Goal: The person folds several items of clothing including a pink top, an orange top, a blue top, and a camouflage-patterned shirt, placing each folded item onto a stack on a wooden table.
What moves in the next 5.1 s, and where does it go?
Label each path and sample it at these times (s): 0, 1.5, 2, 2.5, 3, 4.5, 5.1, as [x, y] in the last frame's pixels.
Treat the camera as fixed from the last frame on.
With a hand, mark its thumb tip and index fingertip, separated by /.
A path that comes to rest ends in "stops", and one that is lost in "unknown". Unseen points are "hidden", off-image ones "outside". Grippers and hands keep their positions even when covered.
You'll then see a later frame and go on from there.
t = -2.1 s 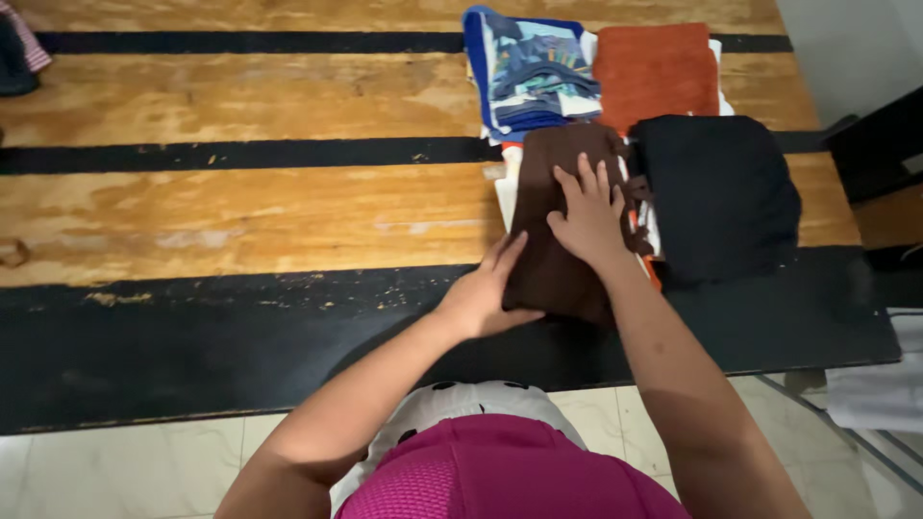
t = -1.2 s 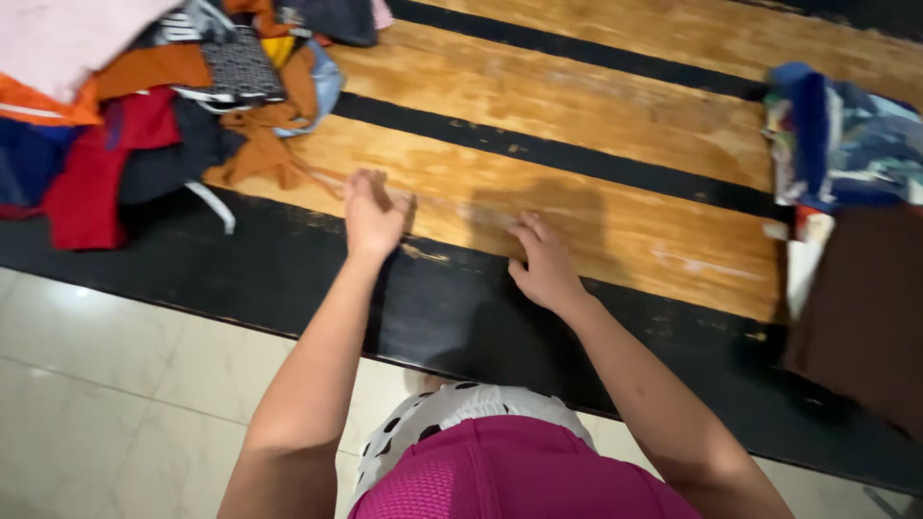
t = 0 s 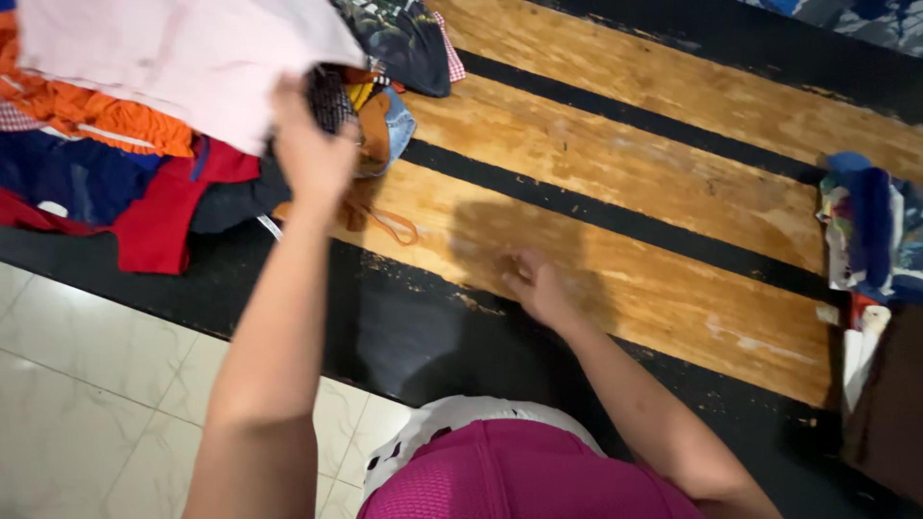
pale pink shorts: [187, 58] [603, 263] [595, 254] [592, 254] [590, 262] [566, 260] [572, 273]
left hand: [348, 119]/[289, 69] [576, 307]/[578, 270] [560, 294]/[561, 254] [561, 306]/[564, 267] [559, 315]/[523, 260] [564, 266]/[528, 207] [562, 268]/[527, 215]
right hand: [505, 279]/[505, 255] [581, 311]/[596, 270] [634, 297]/[659, 266] [576, 308]/[602, 264] [607, 299]/[646, 262] [556, 207]/[558, 174] [575, 289]/[592, 253]

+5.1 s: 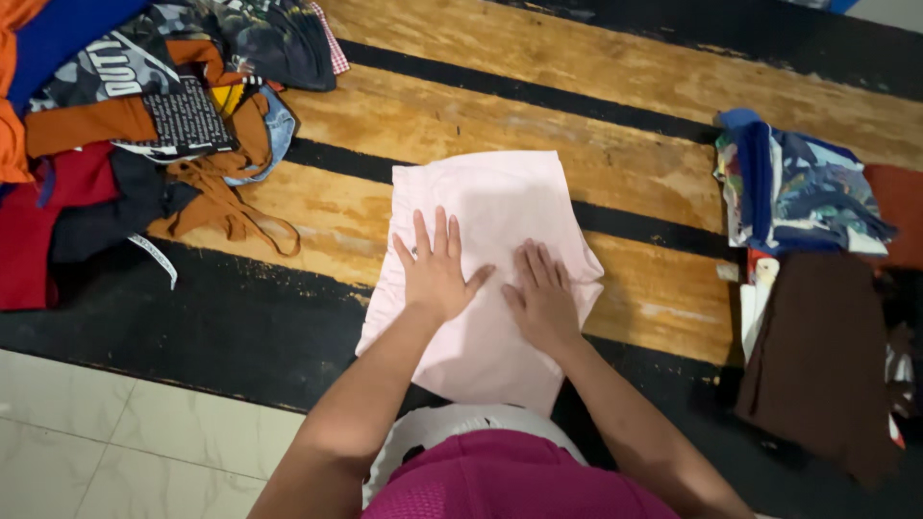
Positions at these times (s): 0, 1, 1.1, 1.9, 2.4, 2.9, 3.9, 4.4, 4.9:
pale pink shorts: [487, 277] [493, 292] [494, 293] [518, 245] [520, 267] [521, 256] [518, 256] [518, 259] [518, 278]
left hand: [489, 270]/[449, 219] [420, 271]/[396, 277] [419, 261]/[403, 262] [446, 269]/[436, 268] [464, 283]/[439, 283] [450, 258]/[429, 240] [458, 263]/[418, 233] [499, 275]/[495, 235] [500, 307]/[492, 262]
right hand: [507, 289]/[520, 250] [596, 279]/[601, 285] [600, 273]/[609, 282] [619, 279]/[631, 288] [578, 277]/[608, 254] [596, 253]/[614, 247] [535, 263]/[557, 231] [533, 263]/[551, 224] [499, 258]/[502, 221]

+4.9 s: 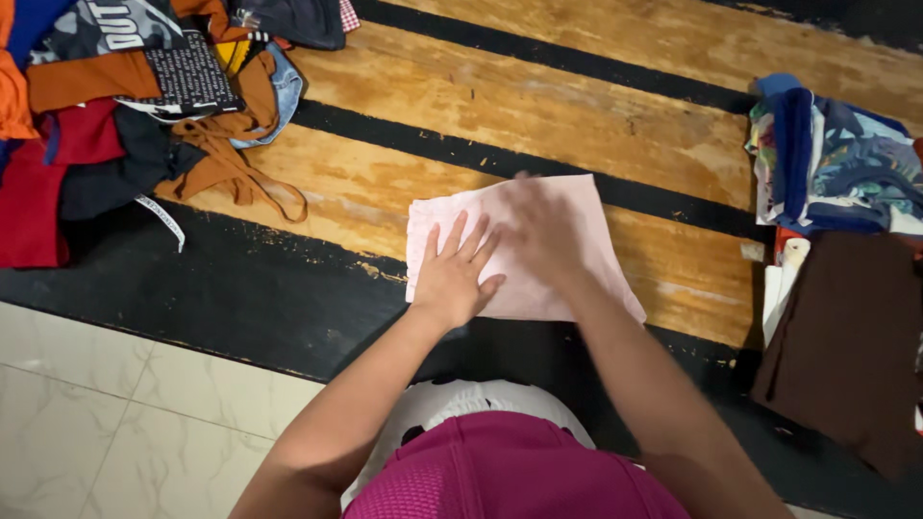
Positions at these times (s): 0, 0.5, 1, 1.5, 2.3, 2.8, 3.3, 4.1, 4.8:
pale pink shorts: [519, 252] [496, 229] [503, 215] [487, 198] [483, 240] [540, 241] [552, 261] [519, 217] [530, 232]
left hand: [500, 281]/[493, 235] [456, 222]/[454, 172] [467, 305]/[493, 270] [428, 243]/[437, 241] [427, 221]/[425, 216] [467, 323]/[509, 282] [479, 248]/[482, 219] [427, 247]/[445, 215] [483, 247]/[465, 234]
right hand: [501, 231]/[506, 193] [558, 212]/[574, 187] [585, 221]/[585, 195] [584, 235]/[580, 218] [536, 265]/[537, 246] [624, 217]/[624, 204] [661, 237]/[661, 209] [554, 292]/[542, 251] [563, 254]/[575, 242]

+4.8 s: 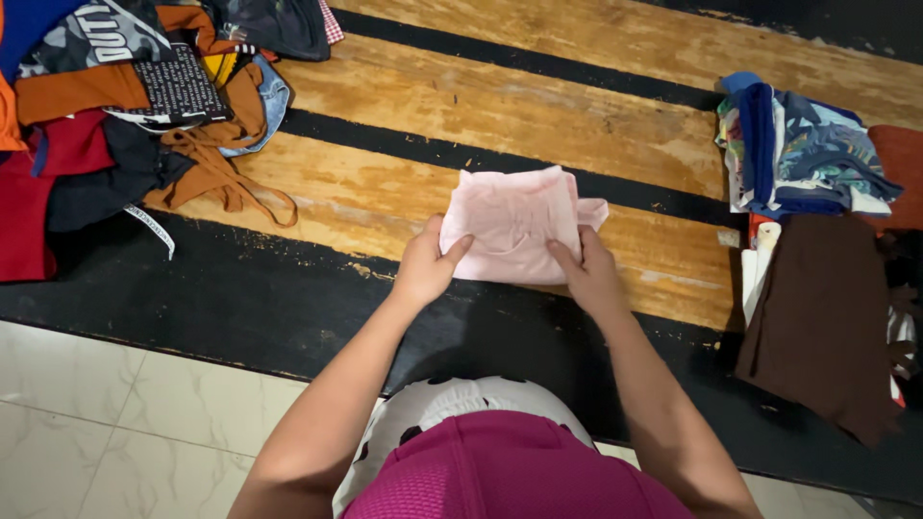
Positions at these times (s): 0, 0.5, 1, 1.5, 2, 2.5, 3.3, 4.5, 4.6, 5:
pale pink shorts: [516, 226] [515, 237] [516, 266] [529, 276] [591, 328] [689, 351] [679, 366] [818, 207] [862, 170] [862, 109]
left hand: [471, 241]/[453, 230] [472, 248]/[453, 228] [476, 272]/[451, 255] [487, 293]/[452, 235] [563, 326]/[572, 293] [687, 333]/[681, 272] [692, 341]/[686, 272] [796, 216]/[783, 123] [842, 165]/[818, 82] [859, 102]/[832, 63]
right hand: [548, 247]/[560, 235] [550, 266]/[578, 235] [555, 290]/[595, 270] [576, 299]/[583, 292] [690, 322]/[667, 270] [785, 356]/[739, 312] [761, 330]/[708, 317] [888, 252]/[904, 219] outside outside

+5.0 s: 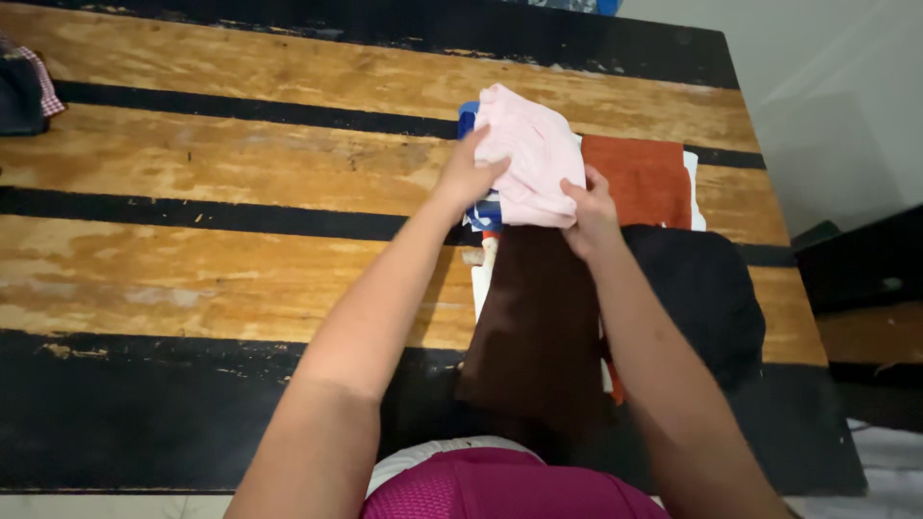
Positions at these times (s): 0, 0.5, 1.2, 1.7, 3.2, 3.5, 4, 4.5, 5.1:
orange ruched top: hidden hidden hidden outside outside outside [188, 277] [162, 278] [191, 323]
left hand: [506, 156]/[485, 124] [488, 164]/[475, 135] [412, 216]/[381, 184] [186, 249]/[158, 232] outside [154, 307]/[151, 283] [198, 334]/[185, 298] [218, 339]/[176, 298] [237, 404]/[226, 376]
right hand: [564, 180]/[572, 157] [551, 175]/[569, 158] [441, 229]/[456, 203] [267, 279]/[273, 253] [125, 329]/[135, 309] [164, 336]/[160, 311] [362, 234]/[376, 214] [313, 312]/[292, 292] [363, 332]/[366, 318]

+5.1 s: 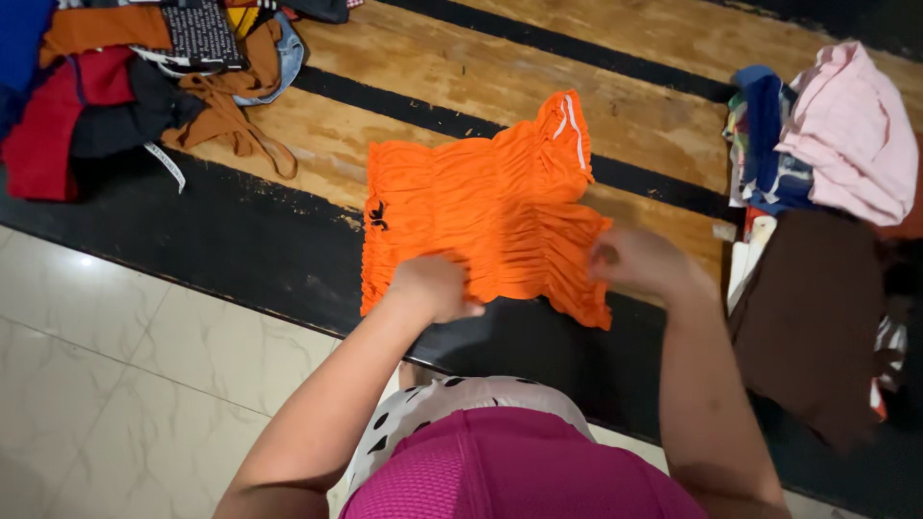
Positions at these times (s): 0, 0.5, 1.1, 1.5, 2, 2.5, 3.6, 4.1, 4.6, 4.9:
left hand: [474, 306]/[458, 278] [495, 253]/[487, 208] [445, 223]/[427, 182] [476, 222]/[465, 182] [456, 206]/[429, 161] [483, 201]/[468, 154] [441, 243]/[418, 197] [477, 250]/[465, 205] [445, 281]/[426, 221] [411, 299]/[421, 271]
right hand: [599, 275]/[599, 263] [506, 264]/[521, 218] [546, 229]/[560, 212] [484, 237]/[494, 190] [551, 221]/[589, 198] [511, 187]/[529, 145] [524, 234]/[547, 192] [504, 249]/[522, 210] [576, 254]/[589, 219] [539, 317]/[553, 254]

